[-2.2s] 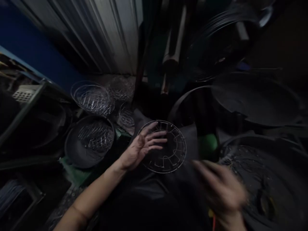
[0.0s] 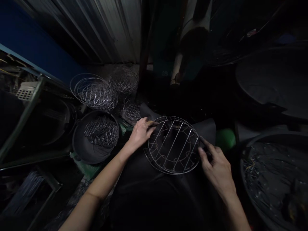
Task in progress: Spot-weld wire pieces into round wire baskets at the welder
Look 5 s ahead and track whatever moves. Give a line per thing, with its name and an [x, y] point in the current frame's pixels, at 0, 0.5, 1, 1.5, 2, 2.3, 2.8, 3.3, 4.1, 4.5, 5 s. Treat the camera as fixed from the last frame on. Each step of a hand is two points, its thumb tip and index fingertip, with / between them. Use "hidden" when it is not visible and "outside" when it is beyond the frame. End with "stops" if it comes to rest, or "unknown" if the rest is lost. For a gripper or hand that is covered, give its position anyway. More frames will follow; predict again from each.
round wire basket frame: [172, 146] [173, 146] [174, 144] [174, 147] [171, 147] [171, 147] [173, 143] [182, 124] [188, 117] [181, 126] [158, 121]
round wire grid with parallel bars: [174, 145] [174, 144] [175, 143] [177, 145] [176, 146] [175, 146] [177, 140] [188, 120] [194, 111] [184, 122] [158, 116]
left hand: [155, 127]/[157, 124] [158, 128]/[158, 110] [160, 123]/[162, 105] [150, 117]/[152, 104] [157, 124]/[156, 108] [159, 126]/[160, 110] [156, 126]/[155, 105] [167, 97]/[155, 77] [169, 91]/[156, 74] [160, 108]/[149, 87] [132, 115]/[117, 105]
right hand: [200, 149]/[200, 139] [198, 150]/[204, 140] [214, 164]/[215, 154] [197, 171]/[213, 159] [193, 165]/[211, 158] [194, 164]/[214, 159] [197, 161]/[227, 153] [219, 133]/[244, 124] [226, 120]/[262, 113] [216, 131]/[257, 122] [184, 102]/[213, 85]

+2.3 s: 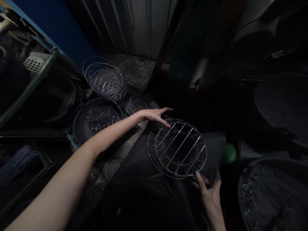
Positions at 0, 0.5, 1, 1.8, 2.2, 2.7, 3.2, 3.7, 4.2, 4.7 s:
round wire basket frame: [177, 150] [182, 146] [196, 130] [204, 124] [194, 131] [172, 122] [172, 113] [174, 114] [178, 115] [178, 114]
round wire grid with parallel bars: [180, 149] [185, 145] [203, 127] [212, 119] [199, 128] [173, 116] [172, 106] [174, 107] [177, 108] [178, 108]
left hand: [170, 126]/[173, 110] [169, 125]/[170, 104] [190, 99]/[179, 75] [193, 93]/[180, 73] [179, 108]/[169, 84] [147, 109]/[132, 96] [146, 104]/[131, 95] [147, 106]/[133, 98] [152, 111]/[137, 103] [152, 111]/[137, 102]
right hand: [198, 171]/[216, 169] [204, 168]/[232, 166] [233, 146]/[258, 142] [245, 135]/[280, 135] [233, 143]/[273, 143] [206, 108]/[237, 97] [205, 92]/[237, 71] [205, 89]/[237, 67] [207, 86]/[235, 63] [208, 85]/[236, 63]

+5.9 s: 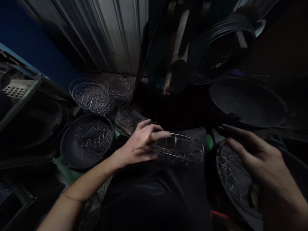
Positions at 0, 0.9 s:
round wire basket frame: [177, 148] [170, 174]
round wire grid with parallel bars: [178, 139] [169, 179]
left hand: [158, 152]/[169, 134] [171, 212]/[177, 202]
right hand: [227, 136]/[224, 126] [141, 147]/[146, 146]

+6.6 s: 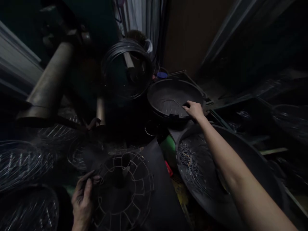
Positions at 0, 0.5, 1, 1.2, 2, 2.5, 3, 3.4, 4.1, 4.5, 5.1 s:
round wire basket frame: [123, 191] [124, 187] [120, 190] [121, 193] [122, 190] [124, 195] outside [105, 213] [118, 195] [119, 193] [122, 195]
large wire ring: hidden hidden [215, 166] [215, 166] [216, 166] [187, 183] [104, 229] [118, 213] [128, 200] [128, 195] [127, 190]
left hand: [91, 178]/[92, 172] [93, 177]/[94, 174] [92, 179]/[90, 174] [92, 181]/[91, 176] [96, 180]/[93, 175] [87, 186]/[91, 176] [13, 213]/[66, 184] [66, 213]/[75, 194] [86, 194]/[92, 182] [88, 196]/[91, 182] [88, 198]/[93, 184]
right hand: [184, 107]/[185, 105] [173, 110]/[176, 110] [224, 145]/[223, 142] [226, 151]/[224, 146] [212, 147]/[207, 142] unknown

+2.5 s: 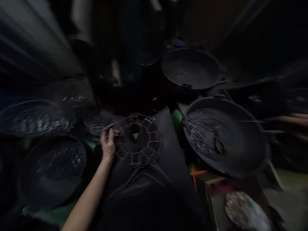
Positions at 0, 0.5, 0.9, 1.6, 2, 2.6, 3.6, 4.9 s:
round wire basket frame: [139, 140] [124, 154] [128, 145] [134, 139] [135, 139] [136, 142] [138, 139] [142, 135]
large wire ring: [188, 137] [132, 146] [136, 147] [141, 145] [140, 143] [139, 141] [139, 138] [144, 132]
left hand: [111, 130]/[111, 126] [69, 129]/[98, 122] [99, 143]/[101, 135] [108, 139]/[111, 133] [109, 141]/[110, 133] [109, 143]/[111, 135] [113, 140]/[114, 136] [117, 138]/[117, 135]

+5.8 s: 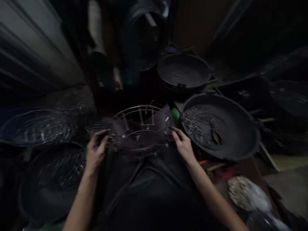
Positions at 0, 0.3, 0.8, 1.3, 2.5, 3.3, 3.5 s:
large wire ring: [141, 120] [137, 126] [141, 124] [138, 121] [135, 123] stops
left hand: [108, 135]/[106, 131] [114, 130]/[114, 127] [130, 141]/[121, 122] [131, 136]/[116, 115] [127, 139]/[112, 124] stops
right hand: [172, 131]/[168, 127] [184, 118]/[181, 115] unknown

